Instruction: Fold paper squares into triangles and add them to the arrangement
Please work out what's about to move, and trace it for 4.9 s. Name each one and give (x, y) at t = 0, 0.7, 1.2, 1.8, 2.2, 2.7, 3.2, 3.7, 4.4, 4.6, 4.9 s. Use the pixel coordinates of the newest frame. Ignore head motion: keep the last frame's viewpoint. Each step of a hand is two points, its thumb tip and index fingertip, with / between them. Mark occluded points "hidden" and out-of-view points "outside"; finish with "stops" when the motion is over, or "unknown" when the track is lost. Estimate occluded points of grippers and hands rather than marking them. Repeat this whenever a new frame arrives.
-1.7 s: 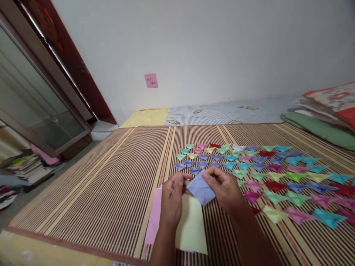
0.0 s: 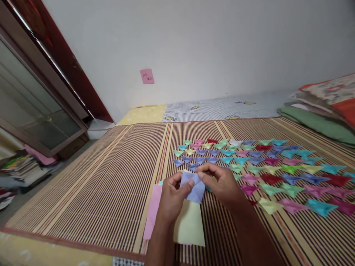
lavender-blue folded origami paper: (193, 186) (193, 189) (192, 188) (189, 183) (188, 179) (190, 179) (193, 186) (196, 190) (197, 189) (192, 184) (190, 183)
left hand: (196, 180)/(195, 182) (200, 182)/(197, 187) (198, 180)/(194, 186) (192, 180)/(191, 188) (190, 177)/(190, 188) (191, 178)/(190, 190) (198, 180)/(196, 189) (200, 183)/(198, 187) (204, 187)/(201, 189) (197, 180)/(194, 185) (194, 180)/(192, 183)
right hand: (197, 174)/(196, 175) (196, 180)/(193, 178) (198, 176)/(194, 178) (194, 178)/(195, 181) (196, 174)/(194, 179) (200, 174)/(196, 179) (198, 172)/(199, 180) (195, 180)/(193, 177) (196, 175)/(198, 182) (195, 178)/(198, 185) (196, 175)/(196, 182)

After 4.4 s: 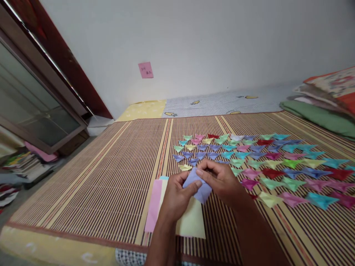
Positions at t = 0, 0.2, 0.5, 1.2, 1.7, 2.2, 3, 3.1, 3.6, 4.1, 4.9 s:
lavender-blue folded origami paper: (197, 184) (193, 179) (190, 177) (201, 174) (199, 188) (184, 160) (188, 171) (187, 170) (184, 169) (183, 167) (185, 163)
left hand: (205, 182)/(202, 184) (198, 175)/(195, 179) (194, 174)/(192, 178) (196, 172)/(195, 185) (200, 178)/(191, 184) (187, 168)/(180, 165) (191, 173)/(183, 174) (190, 173)/(183, 173) (189, 171)/(183, 169) (186, 168)/(186, 171) (185, 167)/(188, 171)
right hand: (197, 170)/(199, 176) (195, 172)/(199, 179) (197, 170)/(197, 177) (199, 165)/(201, 171) (194, 179)/(197, 175) (187, 170)/(187, 168) (193, 171)/(194, 177) (193, 171)/(193, 176) (194, 168)/(195, 172) (190, 167)/(193, 171) (193, 164)/(196, 170)

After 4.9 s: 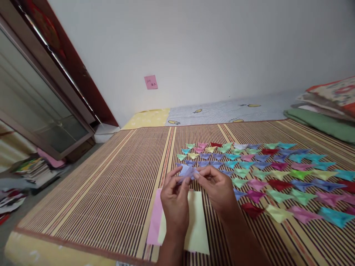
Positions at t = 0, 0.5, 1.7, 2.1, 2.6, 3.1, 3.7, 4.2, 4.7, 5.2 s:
lavender-blue folded origami paper: (187, 172) (188, 173) (190, 175) (189, 176) (194, 178) (194, 181) (190, 184) (195, 186) (189, 181) (190, 182)
left hand: (187, 177)/(190, 181) (184, 176)/(183, 180) (186, 177)/(183, 183) (188, 177)/(180, 179) (194, 180)/(184, 177) (199, 183)/(193, 183) (200, 187)/(193, 195) (194, 182)/(198, 194) (188, 179)/(187, 187) (191, 181)/(190, 190)
right hand: (195, 173)/(198, 180) (196, 173)/(199, 180) (196, 173)/(199, 181) (194, 174)/(199, 178) (195, 175)/(196, 181) (194, 179)/(196, 186) (193, 180)/(195, 182) (194, 181)/(198, 186) (196, 181)/(197, 187) (196, 180)/(201, 188)

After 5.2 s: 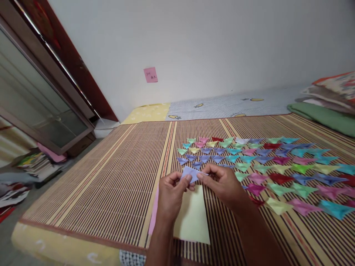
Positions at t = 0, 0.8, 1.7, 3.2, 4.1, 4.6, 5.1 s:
lavender-blue folded origami paper: (191, 175) (191, 180) (194, 183) (195, 187) (189, 175) (192, 181) (199, 176)
left hand: (193, 174)/(191, 183) (198, 179)/(197, 192) (201, 181)/(198, 194) (204, 191)/(200, 191) (194, 178)/(192, 178) (203, 183)/(194, 190) (191, 176)/(189, 183)
right hand: (198, 174)/(203, 182) (197, 176)/(200, 181) (199, 176)/(204, 180) (194, 177)/(199, 183) (196, 172)/(201, 179) (194, 178)/(194, 182) (199, 170)/(202, 175)

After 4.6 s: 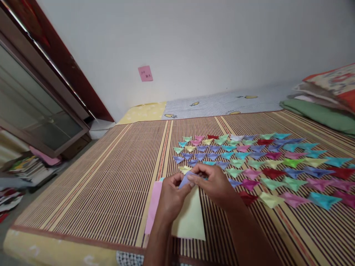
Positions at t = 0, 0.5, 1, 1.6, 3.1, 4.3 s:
lavender-blue folded origami paper: (187, 180) (194, 174) (191, 170) (186, 170) (172, 169) (183, 173)
left hand: (197, 181)/(189, 188) (185, 174)/(183, 182) (194, 176)/(189, 173) (189, 171)/(188, 171) (177, 171)/(177, 168) (183, 177)/(187, 166)
right hand: (189, 176)/(189, 180) (193, 168)/(197, 173) (191, 164)/(191, 170) (187, 166)/(186, 168) (182, 176)/(176, 169) (188, 171)/(181, 169)

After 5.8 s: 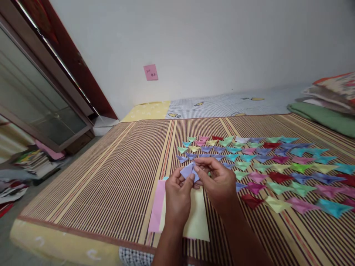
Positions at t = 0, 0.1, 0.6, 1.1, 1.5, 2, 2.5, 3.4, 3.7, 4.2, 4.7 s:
lavender-blue folded origami paper: (190, 172) (189, 172) (189, 173) (193, 181) (192, 182) (193, 189) (193, 189) (185, 180) (185, 182) (184, 182) (188, 183)
left hand: (198, 171)/(194, 169) (197, 171)/(193, 170) (199, 173)/(195, 174) (195, 174)/(194, 188) (194, 178)/(192, 188) (197, 180)/(193, 192) (194, 186)/(185, 184) (185, 185)/(185, 172) (186, 185)/(186, 172) (191, 183)/(190, 173) (187, 188)/(192, 173)
right hand: (195, 166)/(194, 162) (195, 165)/(193, 162) (195, 167)/(192, 170) (192, 170)/(191, 174) (193, 168)/(189, 173) (190, 176)/(188, 182) (188, 174)/(190, 181) (192, 181)/(188, 179) (192, 182)/(183, 181) (190, 178)/(187, 183) (185, 178)/(182, 182)

